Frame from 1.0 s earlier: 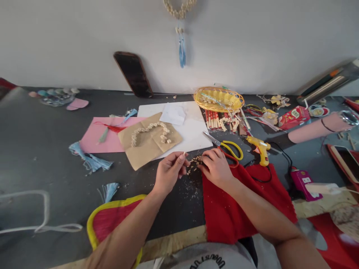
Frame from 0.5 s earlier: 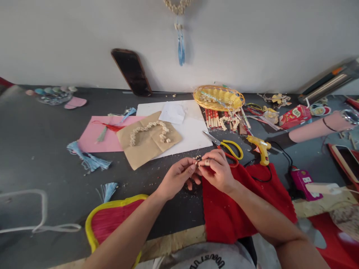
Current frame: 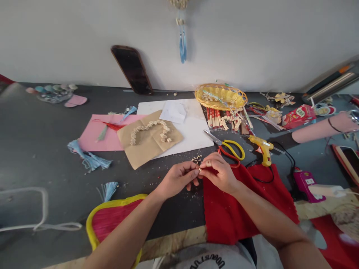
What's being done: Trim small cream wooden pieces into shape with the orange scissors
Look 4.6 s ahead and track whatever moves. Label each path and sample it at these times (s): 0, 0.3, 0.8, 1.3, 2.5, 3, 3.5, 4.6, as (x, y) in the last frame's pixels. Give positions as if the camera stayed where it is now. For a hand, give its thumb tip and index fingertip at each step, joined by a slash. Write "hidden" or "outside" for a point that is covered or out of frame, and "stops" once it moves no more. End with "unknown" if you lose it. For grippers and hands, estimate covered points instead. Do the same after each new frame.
small cream wooden piece: (199, 170) (200, 172) (201, 171) (201, 171) (190, 156) stops
left hand: (202, 171)/(200, 176) (203, 172)/(201, 178) (204, 173)/(203, 175) (204, 172)/(201, 176) (191, 157)/(190, 161) stops
right hand: (200, 171)/(201, 169) (202, 172)/(197, 169) (204, 170)/(200, 168) (203, 171)/(200, 168) (219, 154)/(214, 155) (229, 152)/(226, 152) (221, 156)/(219, 157) (222, 155)/(231, 135)

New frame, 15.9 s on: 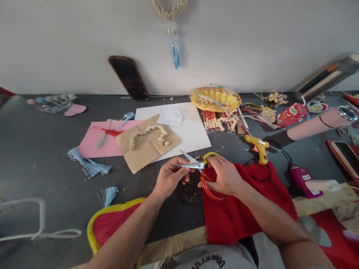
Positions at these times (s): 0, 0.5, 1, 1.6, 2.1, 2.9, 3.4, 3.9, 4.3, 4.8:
scissors with orange and yellow handles: (203, 167) (203, 168) (203, 167) (203, 168) (212, 155) (219, 148) stops
small cream wooden piece: hidden hidden hidden hidden (188, 160) (176, 153) (180, 154) (182, 156) (177, 154) hidden
left hand: (191, 166)/(188, 167) (191, 168)/(187, 169) (192, 168)/(189, 169) (192, 168)/(189, 170) (189, 163)/(189, 161) (178, 155)/(178, 157) (182, 156)/(180, 158) (185, 158)/(183, 158) (180, 156)/(178, 154) (195, 169)/(194, 151)
right hand: (199, 181)/(205, 162) (198, 184)/(204, 163) (199, 181)/(204, 162) (199, 183)/(204, 163) (207, 166)/(213, 150) (217, 156)/(224, 146) (205, 164)/(202, 161) (204, 162)/(204, 163) (205, 165)/(200, 160) (211, 155)/(208, 157)

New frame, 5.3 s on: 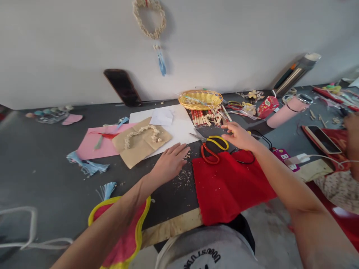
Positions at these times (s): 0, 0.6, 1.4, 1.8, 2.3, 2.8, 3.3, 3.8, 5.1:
scissors with orange and yellow handles: (208, 143) (207, 143) (208, 134) (202, 145) (196, 155) (197, 155) (202, 149) (201, 151) (197, 156)
left hand: (184, 160)/(189, 150) (181, 156)/(184, 156) (181, 157)/(183, 158) (183, 150)/(183, 152) (183, 150)/(182, 152) (183, 149)/(183, 153) (181, 158)/(187, 158) (182, 155)/(187, 156) (180, 152)/(178, 152)
right hand: (223, 136)/(221, 130) (209, 150)/(209, 140) (209, 143)/(211, 128) (200, 156)/(202, 136) (193, 167)/(191, 147) (197, 163)/(193, 147) (200, 157)/(199, 142) (200, 158)/(198, 145) (197, 164)/(193, 149)

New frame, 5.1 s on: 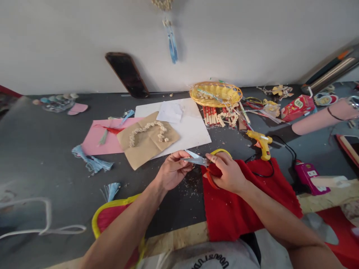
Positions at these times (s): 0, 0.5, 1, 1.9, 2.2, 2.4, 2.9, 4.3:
scissors with orange and yellow handles: (209, 164) (214, 157) (209, 163) (210, 162) (210, 166) (215, 157) (218, 155) (214, 158)
left hand: (190, 161)/(187, 159) (190, 156)/(189, 157) (190, 158)/(186, 150) (191, 158)/(185, 152) (191, 159)/(183, 153) (193, 159)/(187, 153) (187, 161)/(195, 159) (194, 154)/(194, 156)
right hand: (207, 173)/(205, 155) (210, 167)/(211, 149) (208, 171)/(205, 155) (208, 172)/(207, 155) (207, 173)/(204, 158) (211, 165)/(211, 150) (214, 162)/(214, 148) (212, 167)/(212, 151)

